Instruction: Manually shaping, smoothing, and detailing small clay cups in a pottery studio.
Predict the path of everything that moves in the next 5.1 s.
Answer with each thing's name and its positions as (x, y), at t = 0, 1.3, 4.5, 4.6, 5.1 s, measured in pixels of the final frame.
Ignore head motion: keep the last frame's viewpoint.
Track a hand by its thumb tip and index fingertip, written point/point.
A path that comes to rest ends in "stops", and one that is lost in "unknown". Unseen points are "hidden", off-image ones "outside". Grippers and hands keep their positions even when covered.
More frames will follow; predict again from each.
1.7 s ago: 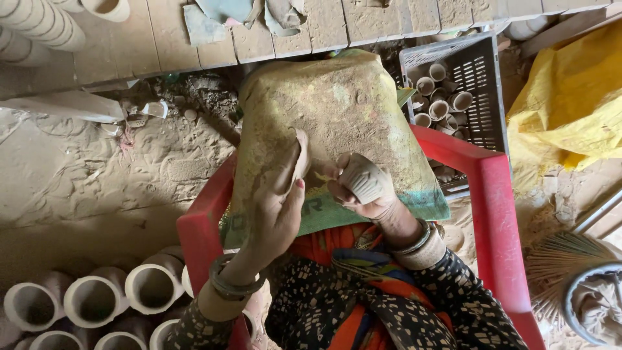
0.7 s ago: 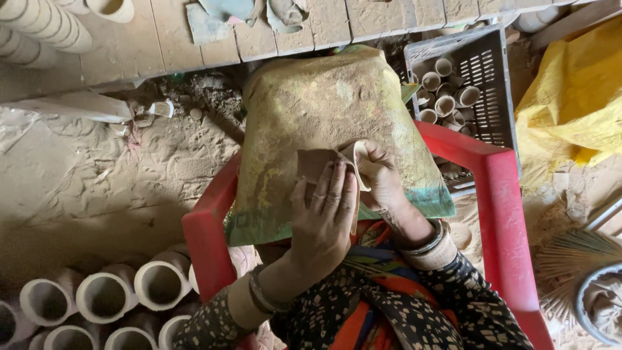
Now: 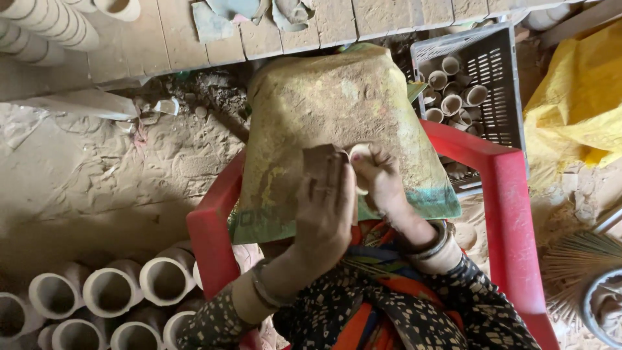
small ribbed clay cup: (360, 168) (372, 185) hidden hidden hidden
brown piece of sandpaper: (323, 164) (304, 167) (228, 158) (233, 161) (220, 136)
left hand: (352, 186)/(342, 160) (303, 188)/(303, 141) (186, 170)/(213, 166) (188, 154)/(215, 151) (178, 126)/(204, 124)
right hand: (352, 164)/(347, 155) (378, 174)/(365, 160) outside outside outside

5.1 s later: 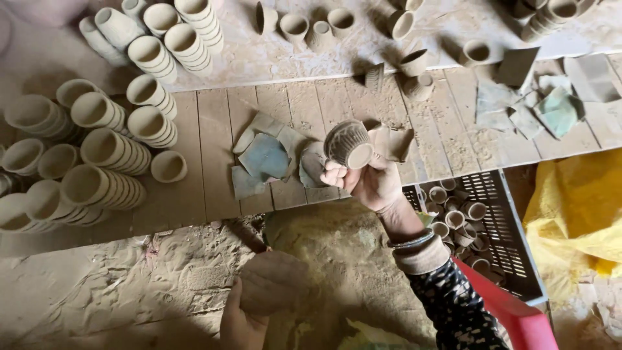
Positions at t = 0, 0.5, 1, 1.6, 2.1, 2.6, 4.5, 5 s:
small ribbed clay cup: (349, 146) (422, 228) (462, 290) (448, 242) (449, 269) (462, 269) (434, 288) hidden
brown piece of sandpaper: (273, 282) (276, 282) (281, 290) (403, 279) (480, 265) (465, 256) (437, 281) (443, 295)
left hand: (234, 279)/(255, 267) (240, 283)/(256, 270) (250, 291)/(260, 273) (397, 317)/(392, 282) (511, 337)/(509, 290) (473, 258)/(450, 220) (442, 263)/(438, 242) (446, 267)/(443, 246)
right hand: (370, 153)/(331, 149) (456, 210)/(402, 190) (479, 242)/(423, 280) (472, 233)/(433, 232) (462, 233)/(430, 233) (472, 257)/(447, 251) (431, 263)/(434, 247) (437, 287)/(427, 281)

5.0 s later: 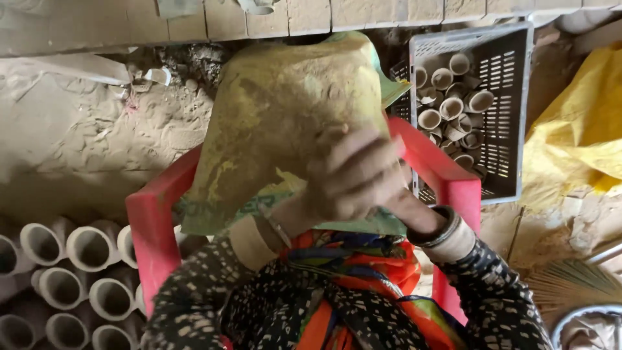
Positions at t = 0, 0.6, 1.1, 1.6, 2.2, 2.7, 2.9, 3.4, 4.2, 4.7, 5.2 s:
small ribbed clay cup: hidden hidden hidden hidden (340, 172) (338, 180) (356, 171) (368, 161) (345, 153) (323, 145) (379, 138)
brown piece of sandpaper: (348, 156) (345, 166) (359, 173) (331, 136) (339, 133) (339, 140) (319, 154) (318, 137) (336, 160) (318, 153) (353, 152)
left hand: (356, 126)/(362, 105) (389, 185)/(399, 166) (399, 189)/(410, 167) (353, 127)/(355, 115) (343, 128)/(358, 146) (330, 120)/(353, 115) (320, 125)/(345, 129) (321, 162)/(329, 133) (338, 178)/(344, 155) (313, 180)/(329, 161) (349, 204)/(355, 185)
right hand: (348, 150)/(346, 148) (343, 161)/(347, 156) (360, 158)/(354, 148) (344, 166)/(341, 163) (330, 169)/(338, 157) (338, 177)/(332, 161) (373, 149)/(343, 147) (382, 129)/(342, 138) (348, 137)/(329, 134) (318, 136)/(311, 134) (383, 132)/(370, 116)

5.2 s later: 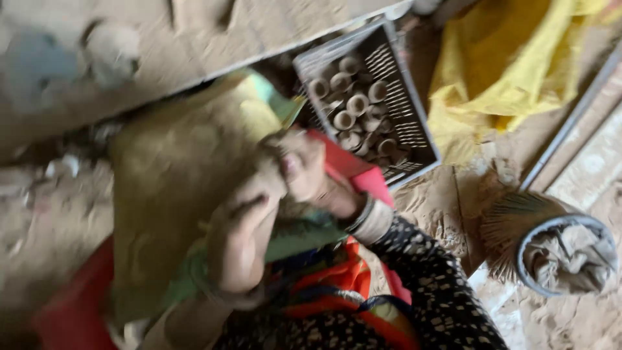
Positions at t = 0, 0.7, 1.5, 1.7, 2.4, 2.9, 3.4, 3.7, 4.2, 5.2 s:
small ribbed clay cup: (280, 165) (278, 185) (284, 172) (281, 175) (283, 164) (278, 178) (285, 178) (300, 155) (307, 159) hidden
brown piece of sandpaper: (262, 187) (259, 199) (268, 185) (277, 194) (280, 177) (271, 205) (270, 196) (222, 196) (265, 171) (260, 162)
left hand: (279, 235)/(276, 215) (279, 214)/(281, 195) (286, 195)/(277, 177) (303, 195)/(290, 179) (298, 191)/(297, 174) (288, 201)/(273, 178) (293, 210)/(278, 185) (245, 211)/(227, 163) (313, 190)/(292, 150) (303, 180)/(276, 137)
right hand: (279, 160)/(265, 149) (272, 170)/(266, 171) (284, 150)/(270, 157) (280, 164)/(266, 165) (275, 163)/(273, 143) (272, 168)/(262, 166) (276, 163)/(269, 162) (315, 126)/(290, 133) (292, 176)/(285, 156) (305, 166)/(309, 168)

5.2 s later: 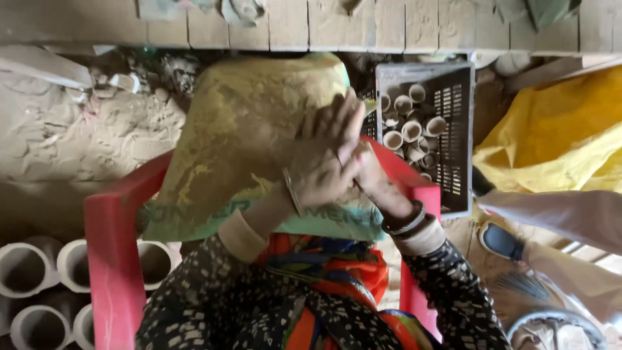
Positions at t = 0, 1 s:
brown piece of sandpaper: (332, 124) (334, 171)
left hand: (365, 159)/(362, 106) (367, 217)/(366, 168)
right hand: (344, 150)/(344, 153) (369, 128)/(346, 139)

